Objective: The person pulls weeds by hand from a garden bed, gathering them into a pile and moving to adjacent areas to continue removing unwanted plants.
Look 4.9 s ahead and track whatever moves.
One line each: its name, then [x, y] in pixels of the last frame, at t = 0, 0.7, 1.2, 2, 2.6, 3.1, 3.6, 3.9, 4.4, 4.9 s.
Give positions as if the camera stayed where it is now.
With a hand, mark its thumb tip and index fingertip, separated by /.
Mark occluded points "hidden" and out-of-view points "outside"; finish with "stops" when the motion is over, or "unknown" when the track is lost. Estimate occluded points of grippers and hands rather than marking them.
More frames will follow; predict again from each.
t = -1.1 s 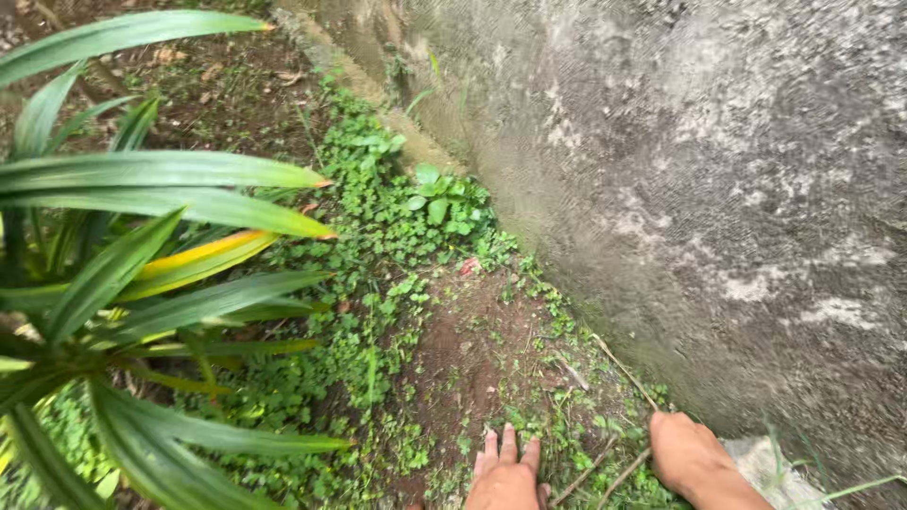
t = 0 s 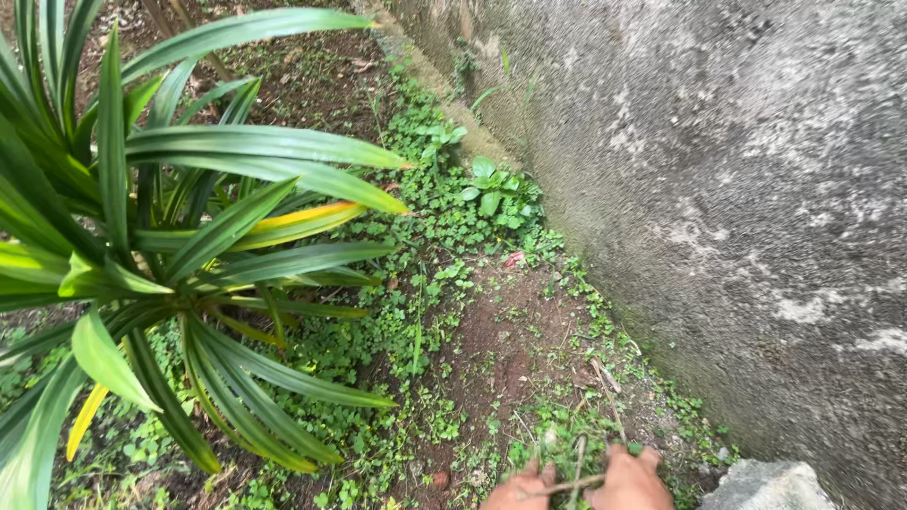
thin dry twigs: [588, 460] outside hidden hidden outside stops
bunch of pulled green weeds: [550, 439] [463, 491] [502, 485] outside [545, 498] [545, 498] [545, 498] [545, 498] outside outside
left hand: [549, 480]/[550, 458] outside/[438, 503] [489, 501]/[478, 430] outside/[486, 482] outside/[521, 427] outside/[516, 432] outside/[518, 439] outside/[519, 439] [530, 496]/[521, 437] outside/[518, 452]
right hand: [590, 498]/[613, 460] outside/[493, 506] [537, 490]/[536, 466] [573, 508]/[549, 475] [597, 427]/[609, 434] [551, 379]/[563, 386] [551, 442]/[540, 403] [562, 428]/[555, 418] [572, 494]/[567, 485] outside/[631, 484]

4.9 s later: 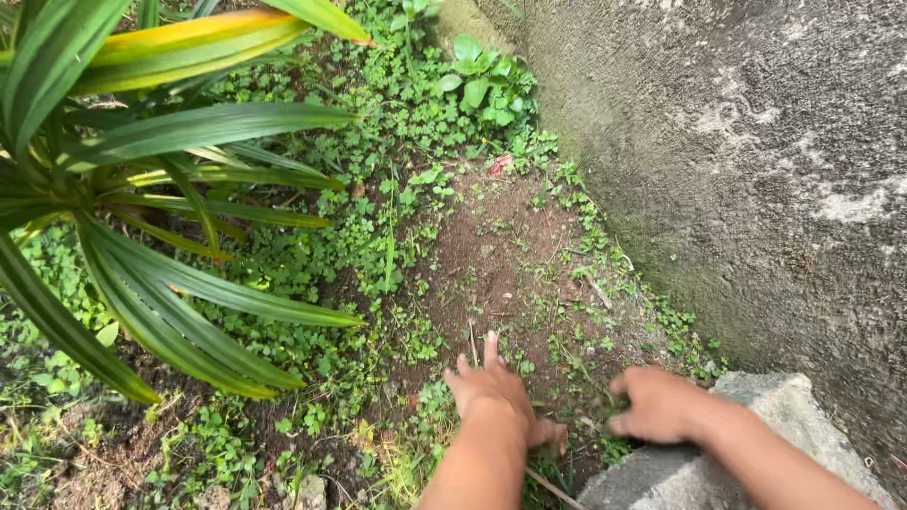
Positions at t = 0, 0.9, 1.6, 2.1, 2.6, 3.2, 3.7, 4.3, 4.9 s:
bunch of pulled green weeds: [546, 468] [518, 435] [386, 451] [273, 435] [273, 435] [273, 435] [366, 440] hidden hidden
left hand: [556, 433]/[500, 365] [492, 456]/[488, 355] [405, 484]/[394, 417] [355, 427]/[290, 385] [297, 418]/[266, 371] [348, 414]/[341, 400] [415, 431]/[418, 426] [236, 472]/[160, 419] [231, 472]/[248, 464]
right hand: [605, 430]/[615, 395] [543, 401]/[537, 363] [431, 396]/[415, 373] [323, 398]/[281, 322] [302, 342]/[314, 343] [364, 398]/[330, 379] [424, 418]/[428, 418] [330, 424]/[287, 396] [302, 440]/[276, 425]

